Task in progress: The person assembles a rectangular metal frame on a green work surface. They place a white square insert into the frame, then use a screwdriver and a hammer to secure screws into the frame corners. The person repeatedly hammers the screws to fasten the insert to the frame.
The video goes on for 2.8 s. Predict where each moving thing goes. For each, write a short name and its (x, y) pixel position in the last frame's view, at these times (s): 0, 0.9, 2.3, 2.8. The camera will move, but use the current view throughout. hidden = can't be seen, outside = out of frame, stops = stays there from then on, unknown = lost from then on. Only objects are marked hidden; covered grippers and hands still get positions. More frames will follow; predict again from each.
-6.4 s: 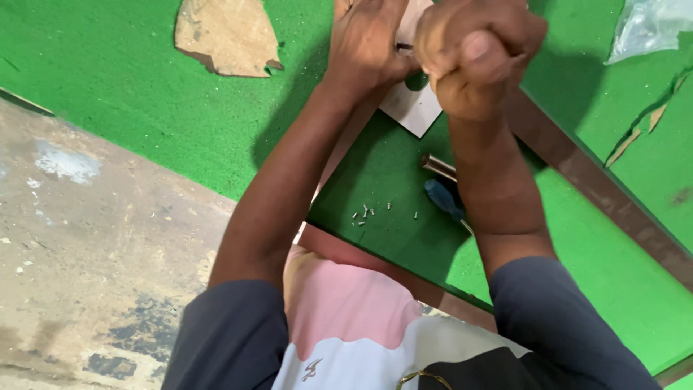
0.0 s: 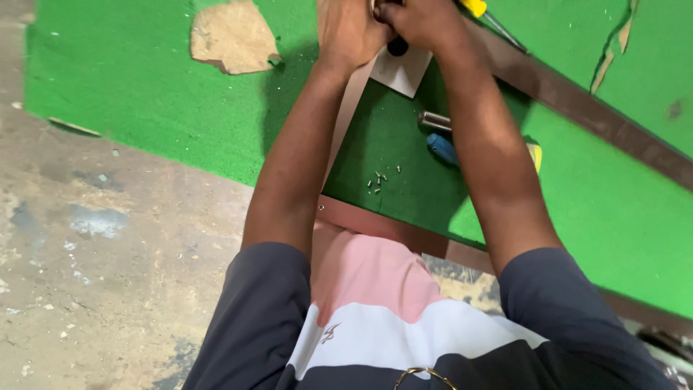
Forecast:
shiny metal cylinder: (437, 121) (437, 121) (469, 87) (476, 119)

